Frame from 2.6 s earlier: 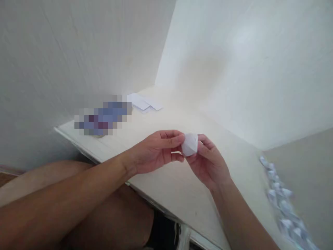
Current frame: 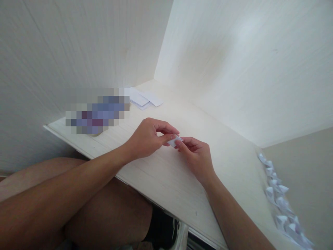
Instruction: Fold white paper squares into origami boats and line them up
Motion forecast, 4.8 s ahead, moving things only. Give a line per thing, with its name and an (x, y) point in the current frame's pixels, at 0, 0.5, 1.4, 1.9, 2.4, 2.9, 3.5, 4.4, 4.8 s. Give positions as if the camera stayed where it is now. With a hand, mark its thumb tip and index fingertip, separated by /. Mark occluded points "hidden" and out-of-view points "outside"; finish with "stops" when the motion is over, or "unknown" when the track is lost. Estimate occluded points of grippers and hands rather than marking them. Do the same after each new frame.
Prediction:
folded white origami paper: (174, 141) (175, 142) (172, 148) (166, 157) (176, 165) (177, 159) (173, 158) (189, 142) (180, 144)
left hand: (178, 137)/(179, 135) (175, 138)/(177, 140) (173, 142)/(179, 147) (171, 151)/(172, 147) (182, 155)/(180, 149) (180, 154)/(183, 147) (178, 156)/(185, 149) (184, 134)/(191, 145) (184, 137)/(182, 140)
right hand: (175, 140)/(174, 143) (175, 144)/(177, 143) (176, 149)/(175, 152) (169, 161)/(172, 162) (178, 175)/(183, 167) (175, 166)/(184, 154) (176, 161)/(174, 165) (194, 141)/(197, 140) (183, 141)/(182, 144)

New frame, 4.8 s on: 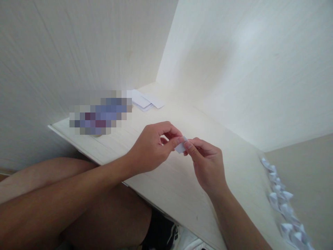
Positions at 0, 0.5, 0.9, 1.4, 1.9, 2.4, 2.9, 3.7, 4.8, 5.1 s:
folded white origami paper: (181, 146) (181, 144) (182, 142) (171, 150) (163, 154) (161, 155) (163, 154) (165, 151) (160, 151) (159, 152)
left hand: (184, 139)/(183, 142) (181, 137)/(180, 140) (179, 140)/(180, 129) (168, 148)/(172, 139) (160, 153)/(162, 153) (157, 152)/(156, 158) (158, 150)/(160, 155) (162, 151)/(160, 155) (157, 150)/(162, 146) (152, 152)/(155, 151)
right hand: (184, 143)/(182, 146) (176, 146)/(177, 146) (178, 146)/(180, 146) (172, 150)/(171, 154) (163, 161)/(161, 157) (162, 159)/(161, 163) (166, 156)/(162, 151) (167, 152)/(165, 152) (166, 148)/(164, 148) (166, 148)/(163, 147)

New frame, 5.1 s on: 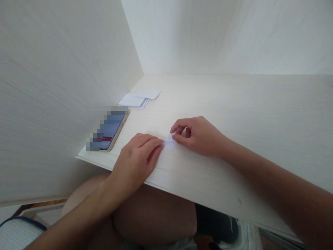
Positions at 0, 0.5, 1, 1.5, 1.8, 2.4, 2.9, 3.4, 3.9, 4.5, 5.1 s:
left hand: (160, 145)/(164, 143) (161, 140)/(162, 144) (163, 139)/(166, 139) (165, 150)/(170, 142) (164, 149)/(169, 146) (164, 150)/(168, 147) (166, 152)/(167, 145) (171, 156)/(164, 147) (167, 158)/(162, 145) (169, 157)/(165, 142) (167, 140)/(160, 136)
right hand: (175, 135)/(172, 136) (171, 134)/(171, 138) (170, 134)/(168, 134) (172, 134)/(170, 136) (174, 136)/(171, 134) (172, 136)/(171, 139) (173, 137)/(174, 133) (173, 135)/(175, 128) stops

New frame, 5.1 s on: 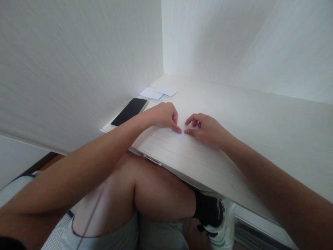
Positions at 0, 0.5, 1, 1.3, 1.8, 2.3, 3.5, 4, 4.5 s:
folded white origami paper: (182, 131) (178, 132) (178, 133) (180, 133) (209, 106) (200, 112) stops
left hand: (179, 131)/(174, 127) (179, 133)/(179, 124) (181, 134)/(182, 129) (181, 134)/(180, 132) (208, 110)/(205, 107) (203, 117)/(201, 109) (200, 113)/(199, 109) stops
right hand: (186, 129)/(186, 125) (184, 130)/(194, 126) (185, 130)/(198, 129) (189, 125)/(202, 127) (210, 107)/(213, 106) (198, 116)/(201, 110) (200, 112)/(202, 115) (201, 111)/(203, 114) (200, 111)/(200, 112)

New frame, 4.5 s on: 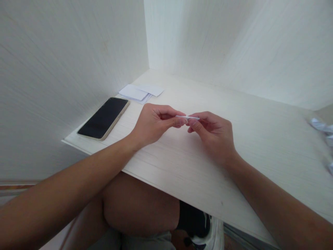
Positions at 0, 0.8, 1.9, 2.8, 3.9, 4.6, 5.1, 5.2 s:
folded white origami paper: (187, 117) (187, 118) (183, 126) (188, 120) (189, 114) (192, 110) (194, 112) (193, 113)
left hand: (187, 120)/(186, 117) (189, 119)/(184, 119) (185, 117)/(179, 125) (190, 120)/(192, 113) (185, 111)/(183, 110) (187, 107)/(187, 105) stops
right hand: (187, 119)/(186, 120) (186, 120)/(186, 121) (186, 123)/(191, 134) (189, 118)/(195, 128) (193, 113)/(195, 118) (198, 110)/(194, 114) (200, 110)/(197, 114) (199, 110)/(200, 114)

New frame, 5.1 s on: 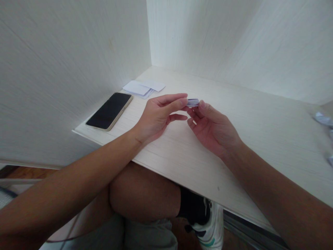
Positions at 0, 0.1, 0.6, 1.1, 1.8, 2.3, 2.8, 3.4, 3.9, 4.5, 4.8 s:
folded white origami paper: (193, 103) (192, 103) (191, 105) (189, 109) (187, 116) (186, 117) (184, 114) (188, 115) (187, 114) (191, 115) (190, 115)
left hand: (188, 99)/(187, 96) (188, 99)/(186, 96) (187, 103)/(186, 99) (184, 107)/(185, 102) (184, 115)/(186, 108) (185, 117)/(186, 111) (183, 115)/(184, 110) (188, 111)/(188, 110) (189, 111)/(189, 111) stops
right hand: (198, 99)/(196, 105) (198, 100)/(199, 105) (197, 102)/(200, 101) (194, 105)/(197, 103) (189, 116)/(190, 111) (187, 117)/(187, 113) (183, 112)/(189, 110) (189, 112)/(190, 111) (191, 111)/(185, 111) (189, 109)/(190, 114) (191, 112)/(188, 112)

